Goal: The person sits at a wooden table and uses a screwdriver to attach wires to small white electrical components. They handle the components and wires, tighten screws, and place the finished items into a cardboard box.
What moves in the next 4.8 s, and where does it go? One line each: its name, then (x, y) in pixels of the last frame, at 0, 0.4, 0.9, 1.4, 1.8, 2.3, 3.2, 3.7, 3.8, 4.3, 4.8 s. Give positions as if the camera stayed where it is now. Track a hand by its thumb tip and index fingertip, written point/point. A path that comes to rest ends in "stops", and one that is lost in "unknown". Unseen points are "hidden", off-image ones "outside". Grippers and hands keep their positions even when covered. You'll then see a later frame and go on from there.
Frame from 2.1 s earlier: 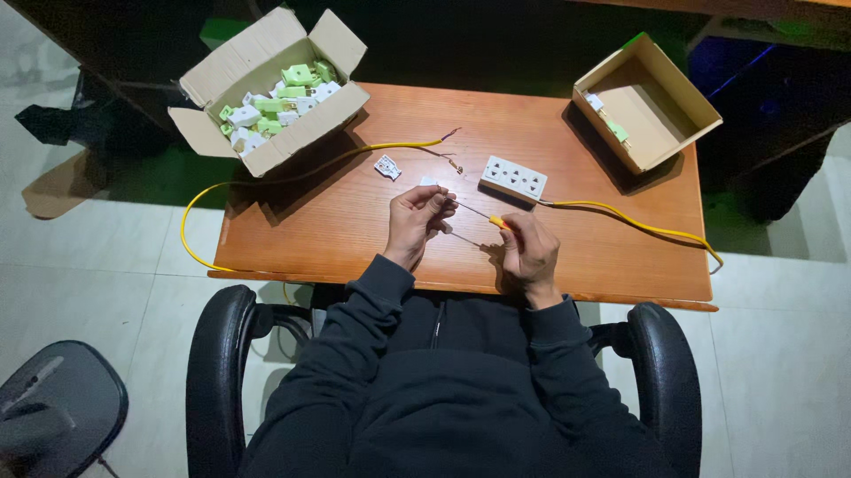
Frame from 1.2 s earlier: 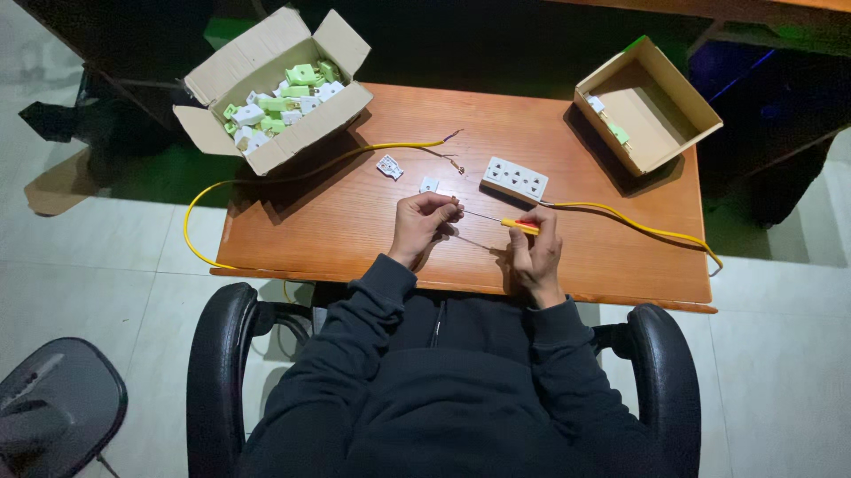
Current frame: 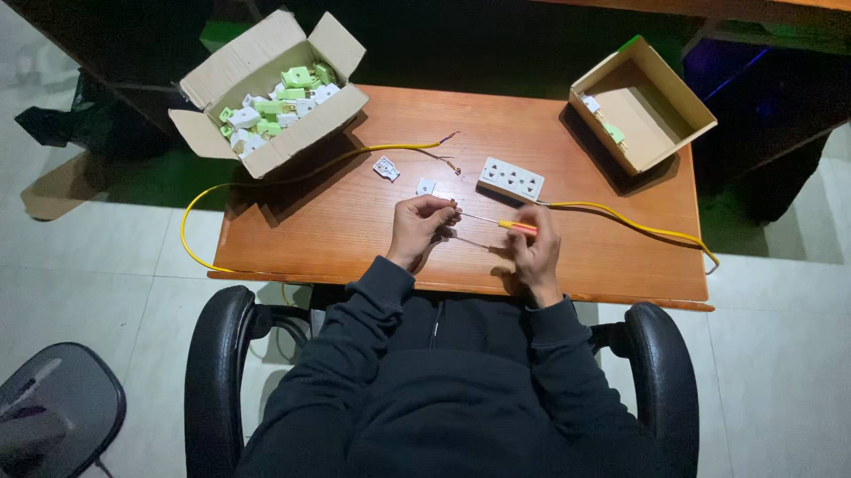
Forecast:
yellow and red screwdriver: (499, 222) (498, 221) (498, 222) (498, 223) (496, 224) (516, 213) (514, 214) (498, 225) stops
small metal plug prong: (453, 169) (453, 169) (453, 169) (453, 169) (453, 169) (455, 171) (449, 192) (451, 207) stops
left hand: (456, 208)/(455, 202) (456, 207)/(455, 200) (456, 209)/(455, 203) (455, 207)/(454, 202) (455, 206)/(453, 199) (446, 184)/(454, 168) (453, 203)/(449, 191) (467, 219)/(460, 202) (466, 218)/(459, 201) (466, 218)/(458, 202) (458, 212)/(457, 199)

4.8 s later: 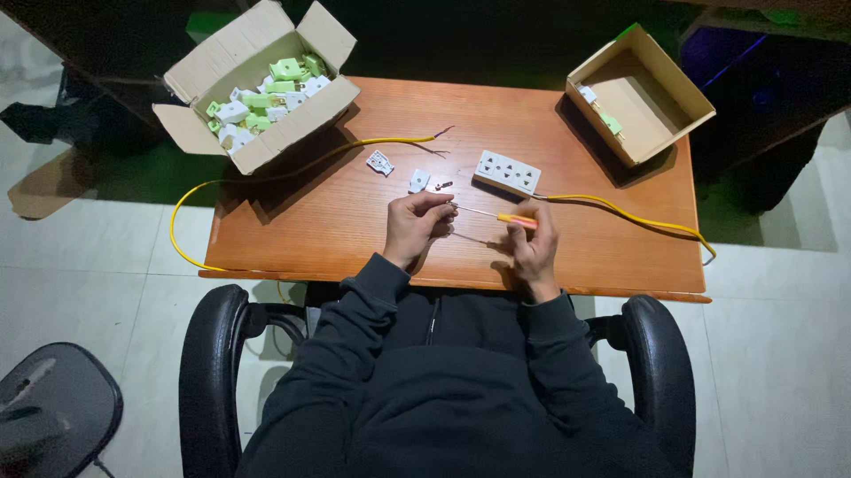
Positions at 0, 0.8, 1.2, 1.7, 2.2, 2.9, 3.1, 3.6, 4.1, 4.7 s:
yellow and red screwdriver: (497, 215) (499, 215) (497, 215) (494, 216) (493, 218) (479, 220) (466, 196) (430, 171) (422, 174) (422, 174)
white plug base half: (379, 163) (379, 163) (379, 163) (379, 163) (379, 163) (379, 163) (377, 163) (387, 184) (396, 205) (399, 208)
small metal plug prong: (452, 203) (453, 206) (453, 207) (451, 205) (450, 205) (440, 202) hidden hidden hidden (395, 202)
left hand: (453, 207)/(452, 193) (455, 208)/(452, 197) (454, 208)/(452, 196) (451, 206)/(450, 194) (450, 205)/(449, 194) (442, 207)/(444, 195) (388, 178)/(393, 168) (404, 194)/(404, 192) (390, 193)/(391, 191) (398, 202)/(395, 197)
right hand: (510, 218)/(516, 212) (507, 211)/(521, 212) (514, 215)/(519, 203) (510, 218)/(514, 208) (505, 218)/(512, 206) (493, 220)/(506, 212) (485, 206)/(480, 193) (446, 182)/(446, 175) (405, 227)/(401, 223) (412, 222)/(406, 219)

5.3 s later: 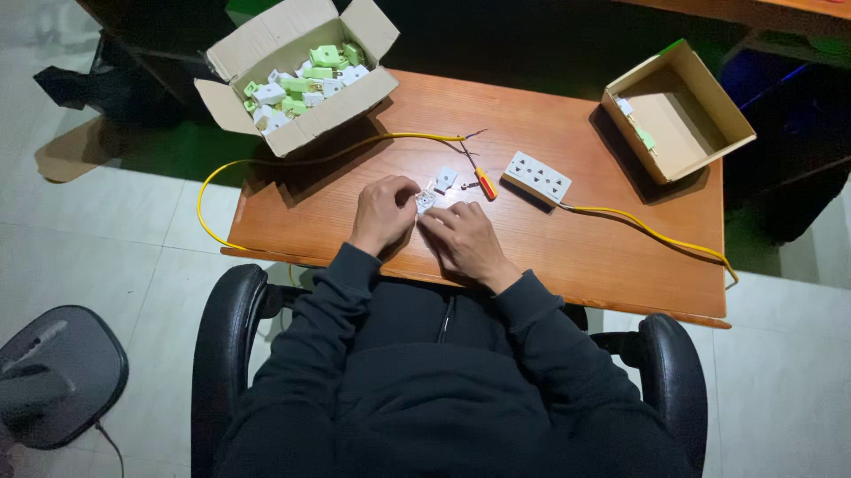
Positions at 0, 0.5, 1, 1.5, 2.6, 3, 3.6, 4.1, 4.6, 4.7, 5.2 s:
white plug cover half: (445, 179) (445, 179) (445, 179) (445, 179) (445, 179) (446, 184) (428, 193) (421, 208) stops
small metal plug prong: (469, 186) (466, 186) (437, 201) (434, 208) (431, 211) (437, 213) hidden hidden hidden hidden hidden
small metal plug prong: (425, 191) (431, 193) (432, 198) (433, 202) (430, 203) (436, 205) hidden hidden hidden hidden hidden
left hand: (416, 199)/(420, 191) (420, 213)/(419, 193) (414, 216)/(416, 190) (415, 219)/(419, 194) (417, 219)/(419, 192) (418, 220)/(421, 190) stops
right hand: (433, 233)/(421, 220) (470, 188)/(474, 188) (452, 206)/(446, 203) (443, 212)/(439, 214) (435, 222)/(440, 216) (464, 176)/(439, 173) (440, 203)/(443, 192) (435, 208)/(439, 206) (429, 218)/(434, 215) (430, 218)/(432, 215) (430, 223)/(432, 205)

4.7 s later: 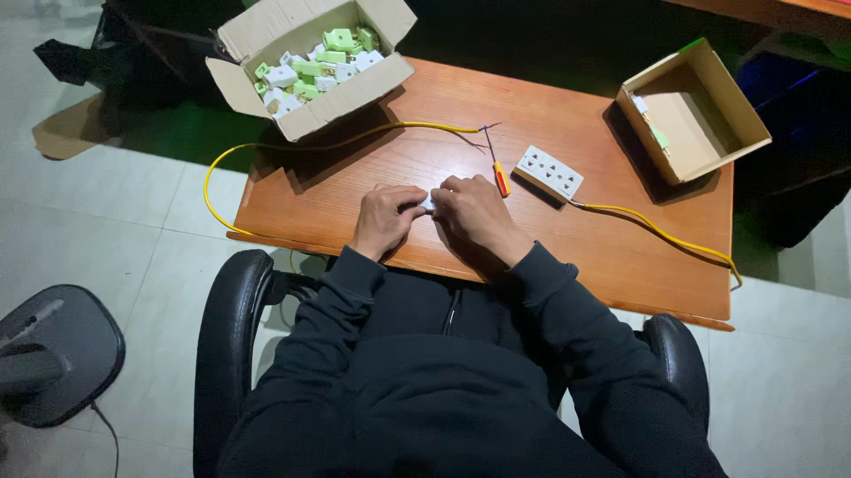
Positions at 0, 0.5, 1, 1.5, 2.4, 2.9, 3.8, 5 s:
yellow and red screwdriver: (496, 162) (496, 162) (496, 162) (496, 162) (493, 164) (468, 211) (468, 211) (512, 196)
white plug base half: (428, 204) (433, 206) (446, 196) (436, 178) (452, 185) (462, 179) (462, 176) (466, 182)
white plug cover half: (428, 202) (433, 203) (446, 193) (436, 177) (452, 183) (463, 178) (462, 174) (466, 181)
small metal plug prong: hidden hidden hidden (436, 161) (449, 164) (457, 164) stops
small metal plug prong: hidden hidden hidden (444, 163) (457, 165) (465, 164) (463, 163) (471, 165)
left hand: (426, 210)/(428, 199) (431, 212)/(431, 196) (449, 206)/(443, 195) (436, 181)/(441, 177) (448, 182)/(453, 179) (464, 179)/(468, 173) (465, 180)/(468, 175) (475, 188)/(463, 180)
right hand: (438, 210)/(441, 207) (438, 215)/(441, 197) (448, 206)/(443, 171) (477, 197)/(477, 191) (474, 191)/(479, 195) (477, 170)/(476, 173) (473, 173)/(474, 164) (503, 197)/(514, 190)

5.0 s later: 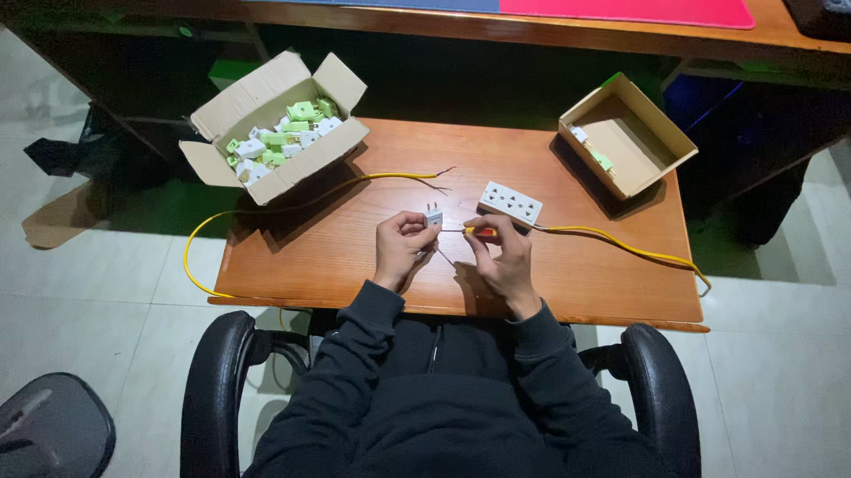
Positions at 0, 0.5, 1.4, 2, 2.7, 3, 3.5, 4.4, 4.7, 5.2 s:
right hand: (464, 232)/(473, 223) (469, 235)/(476, 234) (469, 228)/(492, 232) (467, 230)/(486, 222) (469, 230)/(496, 231) (460, 235)/(490, 221) (474, 232)/(490, 224) stops

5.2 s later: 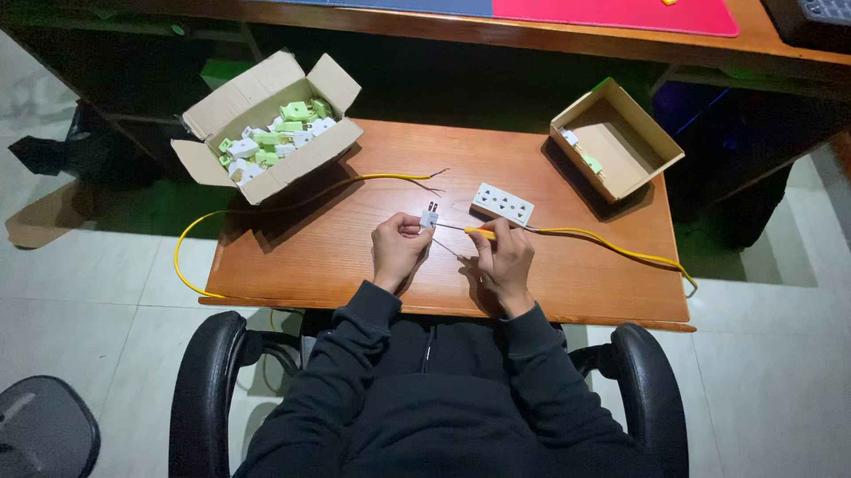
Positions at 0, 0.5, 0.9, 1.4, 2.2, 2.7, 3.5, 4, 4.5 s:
yellow and red screwdriver: (468, 230) (451, 230) stops
white plug base half: (428, 220) (412, 207) (431, 222) (505, 161) (602, 153) stops
white plug cover half: (428, 219) (412, 206) (431, 221) (505, 160) (602, 152) stops
small metal plug prong: (429, 207) (439, 213) (447, 218) hidden hidden hidden hidden hidden hidden
small metal plug prong: (435, 207) (441, 216) (447, 223) hidden hidden hidden hidden hidden hidden
left hand: (430, 230)/(421, 221) (405, 212)/(406, 201) (427, 218)/(427, 205) (425, 220)/(424, 210) (424, 220)/(422, 207) (424, 222)/(419, 207) (306, 136)/(322, 121) (315, 136)/(328, 111) (330, 136)/(330, 118)
right hand: (469, 230)/(484, 229) (453, 238)/(465, 231) (444, 222)/(448, 197) (527, 164)/(512, 162) (619, 147)/(623, 146) (608, 136)/(606, 135) (458, 292)/(447, 255) stops

